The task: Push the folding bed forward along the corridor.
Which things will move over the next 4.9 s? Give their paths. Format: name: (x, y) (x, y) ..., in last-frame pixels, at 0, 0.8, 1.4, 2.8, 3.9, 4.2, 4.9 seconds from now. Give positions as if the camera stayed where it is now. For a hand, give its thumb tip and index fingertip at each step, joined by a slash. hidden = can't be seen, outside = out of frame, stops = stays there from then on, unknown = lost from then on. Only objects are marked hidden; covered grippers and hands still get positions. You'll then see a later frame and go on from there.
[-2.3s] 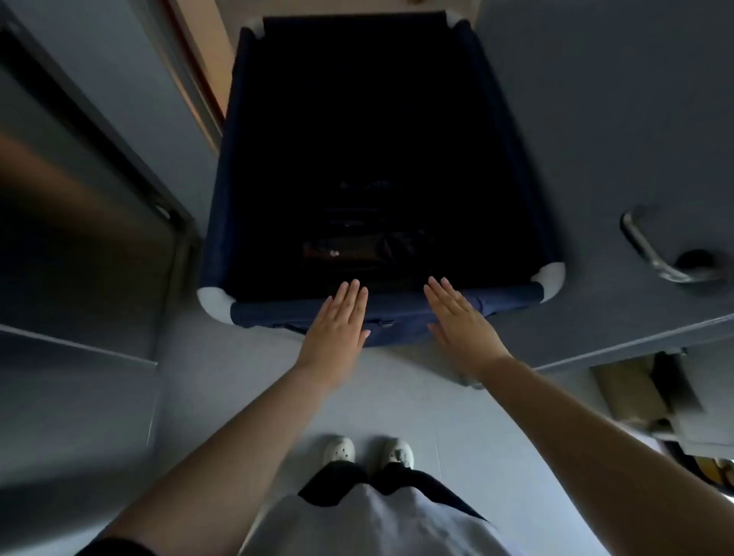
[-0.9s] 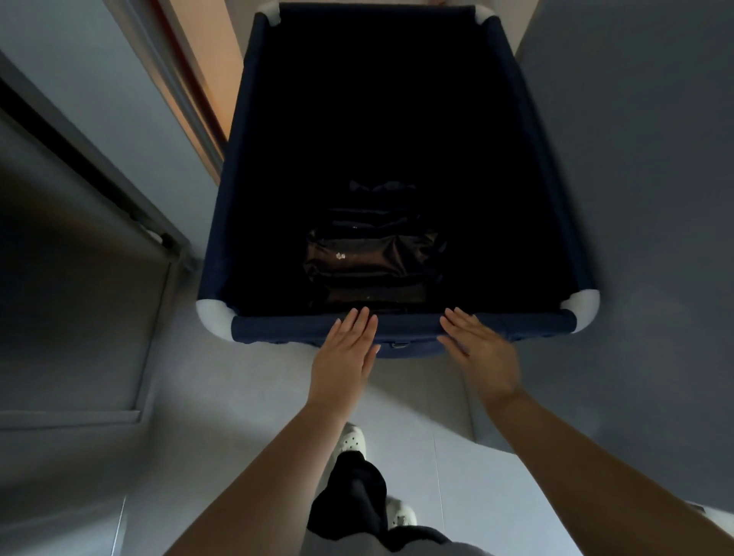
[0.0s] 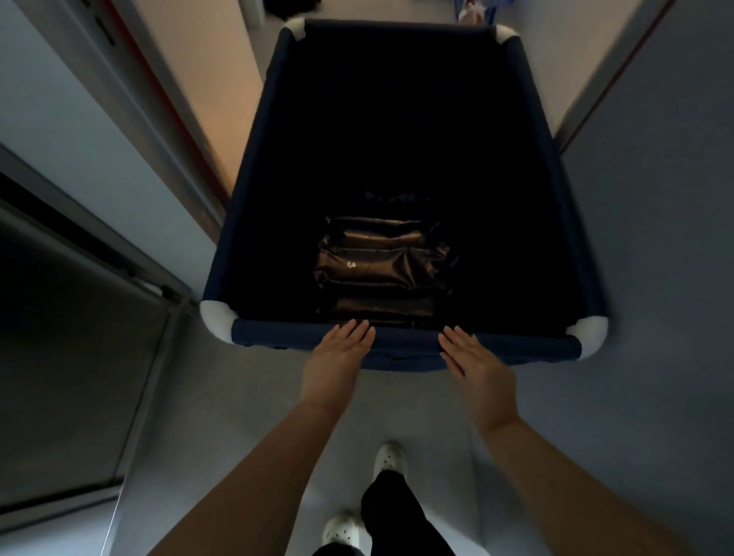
navy fabric folding bed with white corners: (404, 189) (401, 90) (400, 30) outside outside outside outside
left hand: (347, 353)/(370, 317) (361, 216)/(378, 190) (374, 132)/(383, 116) (359, 31)/(376, 17) outside outside outside
right hand: (447, 358)/(445, 336) (437, 222)/(436, 204) (436, 145)/(434, 130) (418, 45)/(419, 30) (331, 1)/(342, 6) outside/(322, 3) outside

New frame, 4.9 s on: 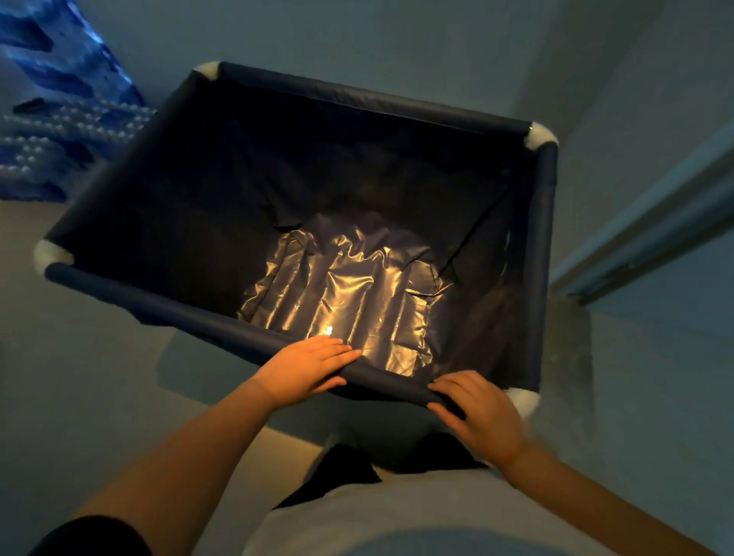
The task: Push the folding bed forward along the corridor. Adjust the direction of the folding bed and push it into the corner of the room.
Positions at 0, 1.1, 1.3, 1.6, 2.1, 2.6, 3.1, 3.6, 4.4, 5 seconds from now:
navy fabric folding bed with white corners: (327, 229) (273, 201) (264, 197) (261, 190) (256, 167) (244, 137) (202, 93) (173, 81) (225, 130) (356, 132)
left hand: (342, 383)/(356, 350) (238, 323)/(271, 315) (217, 305)/(252, 295) (188, 282)/(229, 267) (166, 232)/(202, 212) (159, 179)/(182, 160) (150, 145)/(162, 129) (151, 160)/(159, 146) (244, 227)/(272, 212) (393, 225)/(426, 203)
right hand: (430, 403)/(431, 385) (293, 352)/(307, 337) (273, 338)/(286, 321) (277, 339)/(266, 301) (241, 300)/(226, 258) (199, 244)/(193, 211) (166, 181)/(166, 158) (167, 174)/(173, 161) (332, 229)/(314, 207) (491, 246)/(475, 208)

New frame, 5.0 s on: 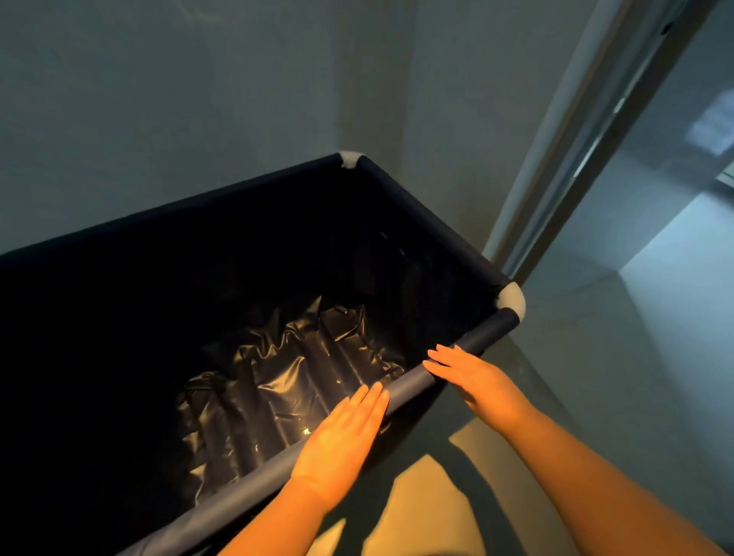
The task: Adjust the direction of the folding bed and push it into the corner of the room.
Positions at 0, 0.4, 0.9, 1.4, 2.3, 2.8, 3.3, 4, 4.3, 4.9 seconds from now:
navy fabric folding bed with white corners: (241, 344) (350, 280) (361, 237) (286, 231) (166, 236) (171, 252) (243, 255) (355, 200) (373, 181) (319, 174)
left hand: (352, 428)/(384, 390) (392, 395)/(426, 350) (352, 355)/(387, 308) (268, 333)/(288, 296) (182, 329)/(194, 300) (220, 346)/(233, 314) (330, 338)/(343, 289) (427, 258)/(427, 229) (411, 241)/(413, 218) (339, 243)/(350, 212)
right hand: (466, 381)/(428, 352) (510, 344)/(483, 321) (478, 324)/(454, 304) (369, 330)/(347, 305) (260, 314)/(251, 300) (313, 304)/(296, 297) (414, 270)/(386, 262) (484, 224)/(464, 211) (475, 223)/(457, 209) (419, 225)/(399, 209)

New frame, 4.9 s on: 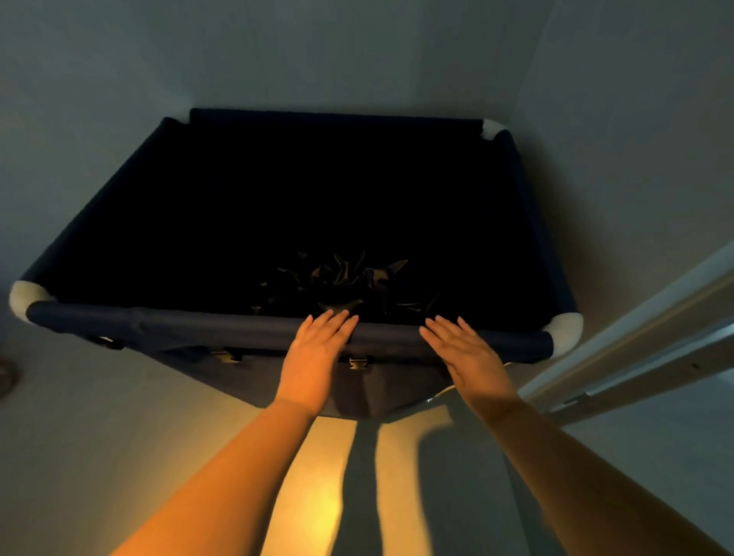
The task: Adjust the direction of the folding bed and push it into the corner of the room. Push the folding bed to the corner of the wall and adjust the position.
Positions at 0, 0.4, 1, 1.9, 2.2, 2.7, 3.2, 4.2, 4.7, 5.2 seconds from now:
navy fabric folding bed with white corners: (321, 246) (277, 239) (337, 224) (372, 216) (353, 218) (369, 211) (314, 211) (287, 199) (264, 205) (260, 201)
left hand: (326, 351)/(353, 310) (298, 339)/(324, 298) (380, 321)/(402, 275) (412, 318)/(441, 273) (397, 313)/(434, 269) (297, 306)/(324, 270) (115, 306)/(142, 270) (147, 305)/(179, 282) (86, 303)/(125, 275) (100, 299)/(119, 253)
right hand: (454, 354)/(427, 325) (419, 338)/(394, 315) (486, 302)/(467, 284) (530, 296)/(510, 278) (526, 298)/(510, 281) (435, 299)/(431, 275) (262, 298)/(266, 267) (231, 303)/(236, 281) (241, 320)/(236, 297) (237, 315)/(235, 298)

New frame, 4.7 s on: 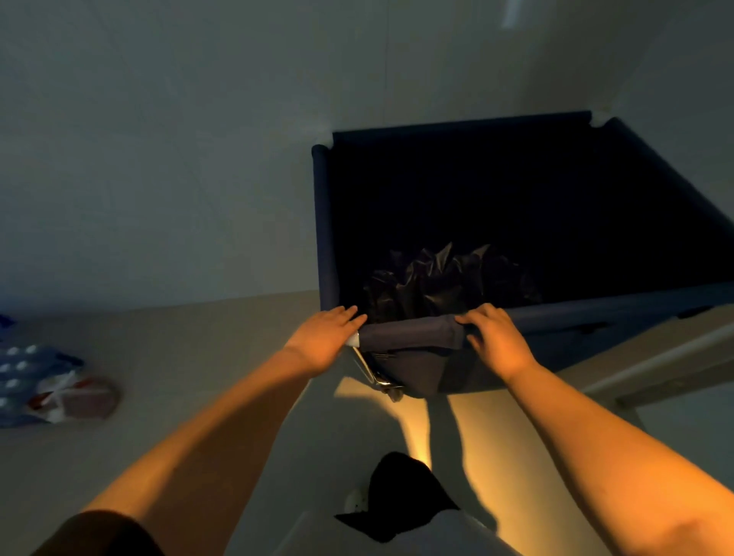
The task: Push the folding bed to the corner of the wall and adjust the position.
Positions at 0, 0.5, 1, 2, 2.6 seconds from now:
navy fabric folding bed with white corners: (505, 241) (493, 236) (487, 231) (481, 235) (488, 236)
left hand: (344, 334)/(367, 306) (344, 329)/(351, 286) (343, 335)/(343, 293) (343, 329)/(344, 287) (346, 324)/(340, 284)
right hand: (473, 339)/(460, 319) (464, 335)/(459, 320) (466, 335)/(462, 325) (464, 330)/(460, 322) (461, 328)/(460, 320)

